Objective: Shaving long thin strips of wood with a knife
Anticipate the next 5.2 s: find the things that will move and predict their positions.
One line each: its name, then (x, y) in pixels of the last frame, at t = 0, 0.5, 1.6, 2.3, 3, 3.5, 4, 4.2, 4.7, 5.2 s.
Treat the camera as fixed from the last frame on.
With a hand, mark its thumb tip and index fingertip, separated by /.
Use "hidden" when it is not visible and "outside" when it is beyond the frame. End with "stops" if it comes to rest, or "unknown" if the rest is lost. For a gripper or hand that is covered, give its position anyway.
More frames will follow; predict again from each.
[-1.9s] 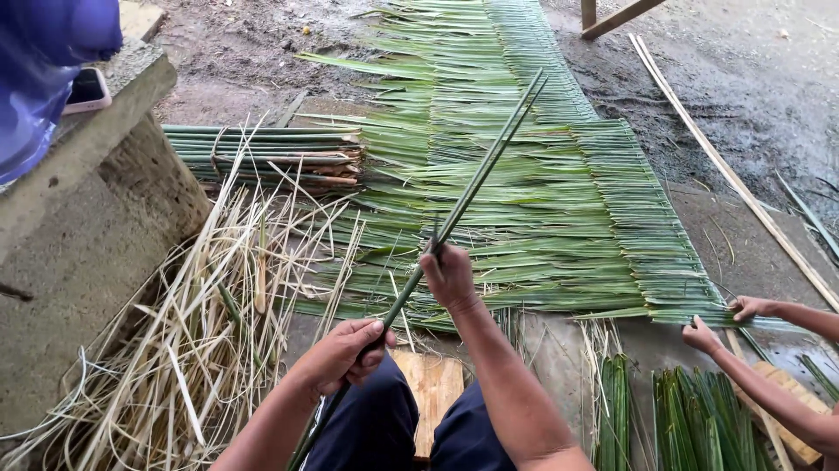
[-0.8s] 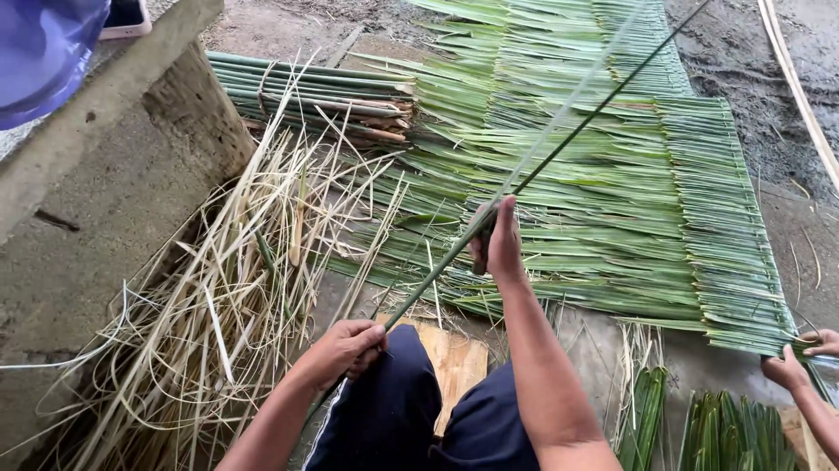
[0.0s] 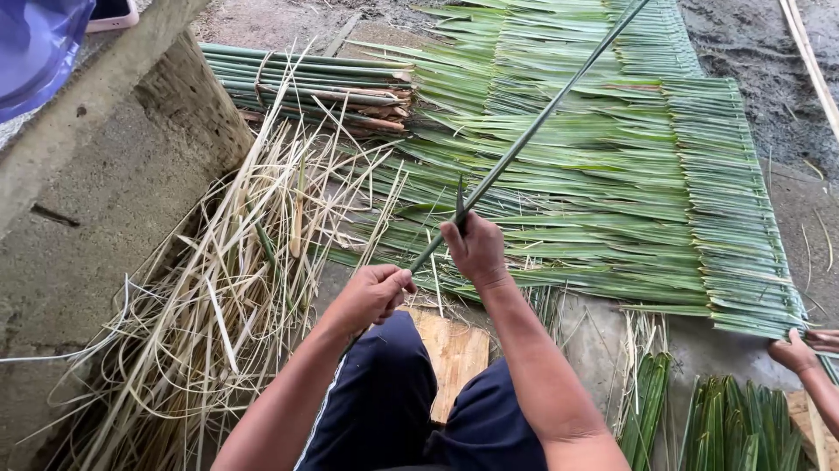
knife with a dark wooden handle: (460, 212) (456, 222) (479, 213) (452, 232) (467, 222) (529, 196) (494, 204) (479, 222) (462, 231) (464, 233)
long green stalk: (465, 209) (466, 216) (485, 208) (467, 215) (478, 214) (483, 237) (466, 237) (459, 242) stops
left hand: (410, 270)/(414, 287) (434, 249)/(437, 264) (419, 291)/(422, 305) (416, 283)/(421, 298) (442, 264)/(443, 268) (395, 297)/(393, 310) (406, 288)/(403, 298) (412, 282)/(408, 294) (417, 277)/(416, 284) (439, 267)/(442, 268)
right hand: (436, 223)/(456, 234) (439, 225)/(452, 249) (455, 223)/(476, 236) (421, 262)/(454, 249) (474, 214)/(457, 255) (518, 201)/(507, 225) (493, 207)/(482, 244) (453, 227)/(475, 245) (447, 236)/(463, 254) (464, 225)/(455, 264)

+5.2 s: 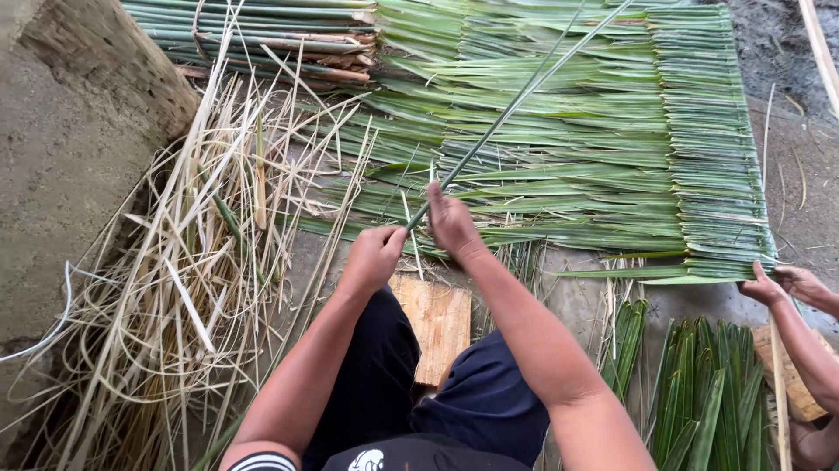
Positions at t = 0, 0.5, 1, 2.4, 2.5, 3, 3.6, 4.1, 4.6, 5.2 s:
knife with a dark wooden handle: (433, 194) (505, 150) (492, 188) (446, 186) (443, 185) (425, 195) (412, 191) (432, 196) (421, 212) (421, 199)
long green stalk: (426, 209) (433, 218) (436, 218) (426, 204) (423, 201) (417, 209) (426, 191) (442, 195) (434, 204) (450, 178)
left hand: (406, 232)/(411, 232) (380, 266)/(372, 276) (355, 290)/(338, 303) (392, 256)/(379, 260) (396, 253)/(380, 256) (412, 236)/(393, 235) (419, 224)/(407, 222) (392, 253)/(384, 250) (370, 260)/(372, 263) (356, 270)/(345, 258)
right hand: (432, 184)/(425, 227) (504, 149)/(488, 183) (501, 155)/(477, 197) (449, 172)/(445, 217) (429, 183)/(439, 204) (412, 195)/(429, 220) (408, 196)/(409, 222) (421, 199)/(436, 224) (413, 216)/(427, 239) (412, 199)/(430, 227)

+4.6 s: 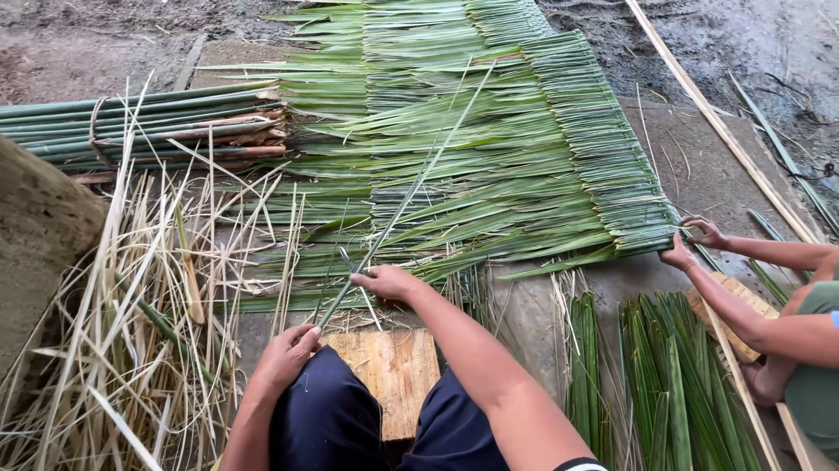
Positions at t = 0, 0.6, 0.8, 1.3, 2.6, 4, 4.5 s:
knife with a dark wooden handle: (357, 270) (353, 257) (350, 254) (352, 239) (370, 228) (387, 242) (376, 252)
long green stalk: (367, 259) (375, 232) (364, 231) (358, 219) (379, 216) (382, 223) (381, 228)
left hand: (316, 331)/(320, 332) (301, 346)/(289, 336) (280, 381)/(270, 371) (258, 428)/(258, 423) (286, 385)/(303, 385) (278, 353)/(299, 371) (284, 350)/(305, 366)
right hand: (348, 276)/(369, 293) (344, 260)/(370, 281) (337, 257)/(366, 275) (342, 247)/(363, 259) (366, 232)/(373, 244) (377, 257)/(388, 255) (384, 268)/(383, 269)

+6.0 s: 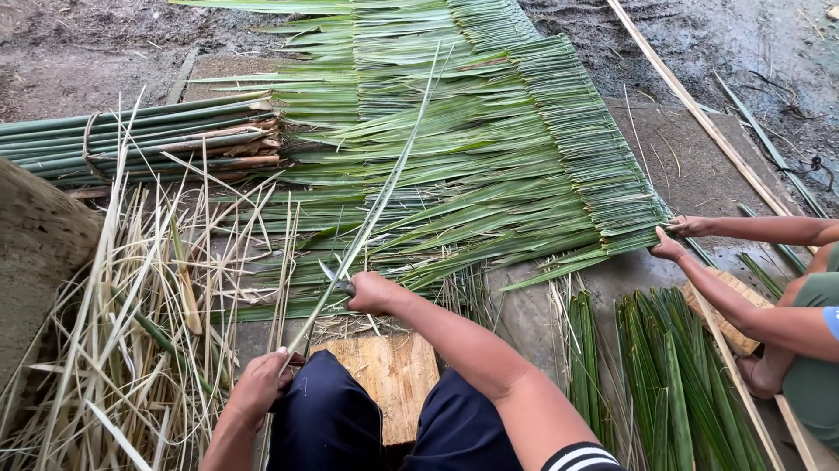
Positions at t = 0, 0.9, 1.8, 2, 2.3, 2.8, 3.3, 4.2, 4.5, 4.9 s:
knife with a dark wooden handle: (341, 284) (334, 283) (330, 293) (329, 299) (324, 303) (330, 296) (332, 287) (366, 298) stops
long green stalk: (361, 242) (342, 250) (346, 257) (351, 254) (350, 255) (347, 257) (345, 260) (359, 258) (365, 248) (370, 239)
left hand: (283, 349)/(305, 360) (296, 329)/(313, 342) (306, 316)/(311, 327) (307, 314)/(311, 328) (310, 311)/(313, 324) (318, 308)/(326, 317) (323, 315)/(328, 316) (335, 348)/(342, 354) (348, 311)/(339, 302) (353, 316)/(348, 318)
right hand: (350, 307)/(352, 304) (346, 303)/(343, 297) (346, 308)/(347, 301) (340, 319)/(340, 314) (333, 318)/(340, 313) (323, 309)/(339, 315) (334, 281)/(354, 314) (348, 287)/(377, 310) (351, 296)/(383, 316) (348, 297)/(379, 313)

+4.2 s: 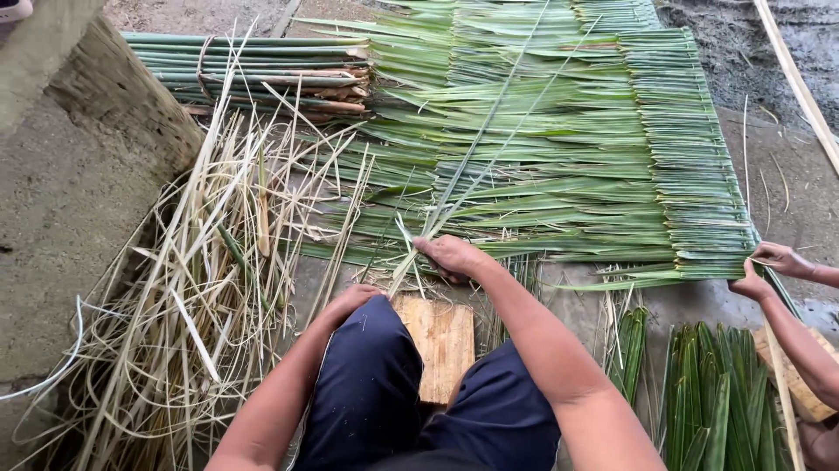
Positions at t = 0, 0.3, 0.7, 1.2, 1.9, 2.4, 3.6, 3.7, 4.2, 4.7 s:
knife with a dark wooden handle: (426, 254) (421, 255) (423, 255) (460, 227) (429, 264) (424, 240) (432, 204) (458, 199) (462, 197) (411, 216)
long green stalk: (439, 209) (448, 200) (456, 191) (443, 148) stops
thin pale strip: (461, 200) (463, 203) (462, 199) (416, 195) (416, 200) (402, 199) (381, 216) (365, 260) (372, 252) (376, 206)
left hand: (382, 296)/(387, 303) (407, 262)/(398, 252) (408, 269)/(403, 270) (374, 260)/(378, 262) (386, 260)/(388, 259) (359, 276)/(366, 275) (241, 431)/(251, 437) outside unknown
right hand: (412, 239)/(434, 268) (412, 249)/(437, 276) (410, 248)/(434, 272) (463, 232)/(460, 244) (400, 245)/(390, 240) (401, 218)/(396, 216) (412, 182)/(400, 182) (437, 171)/(422, 175) (449, 173)/(446, 175) (395, 187)/(398, 190)

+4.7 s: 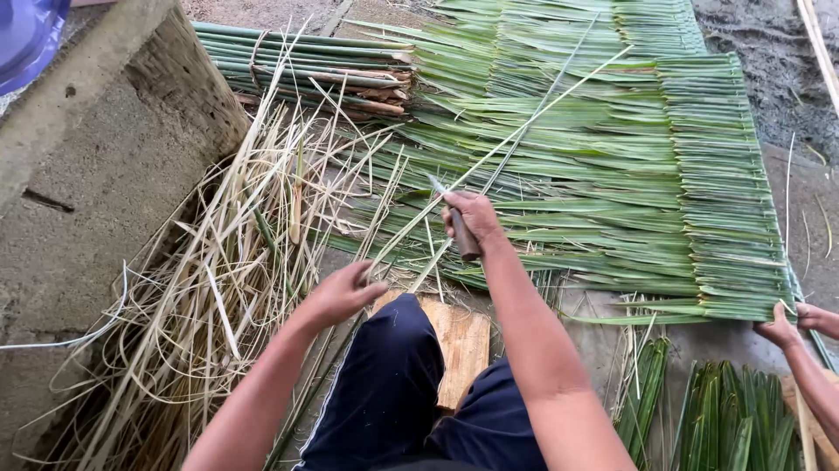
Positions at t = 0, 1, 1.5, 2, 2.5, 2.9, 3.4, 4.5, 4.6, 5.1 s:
knife with a dark wooden handle: (458, 222) (503, 205) (507, 206) (448, 225) (439, 241) (449, 223) (544, 181) (503, 256) (478, 262) (510, 282)
thin pale strip: (426, 209) (432, 235) (428, 239) (421, 214) (425, 206) (401, 236) (408, 261) (385, 238) (419, 240) (466, 251)
left hand: (385, 289)/(377, 267) (291, 376)/(298, 393) (231, 446)/(236, 456) (275, 392)/(280, 381) (401, 243)/(412, 256) (373, 271)/(381, 289) (360, 310)/(355, 332) (384, 258)/(386, 250) (411, 253)/(415, 243) (476, 292)/(478, 259)
right hand: (445, 193)/(447, 196) (488, 175)/(479, 176) (493, 172)/(483, 171) (432, 201)/(433, 203) (417, 214)/(418, 218) (433, 194)/(432, 195) (534, 142)/(531, 148) (479, 235)/(482, 226) (451, 241)/(451, 231) (501, 226)/(488, 248)

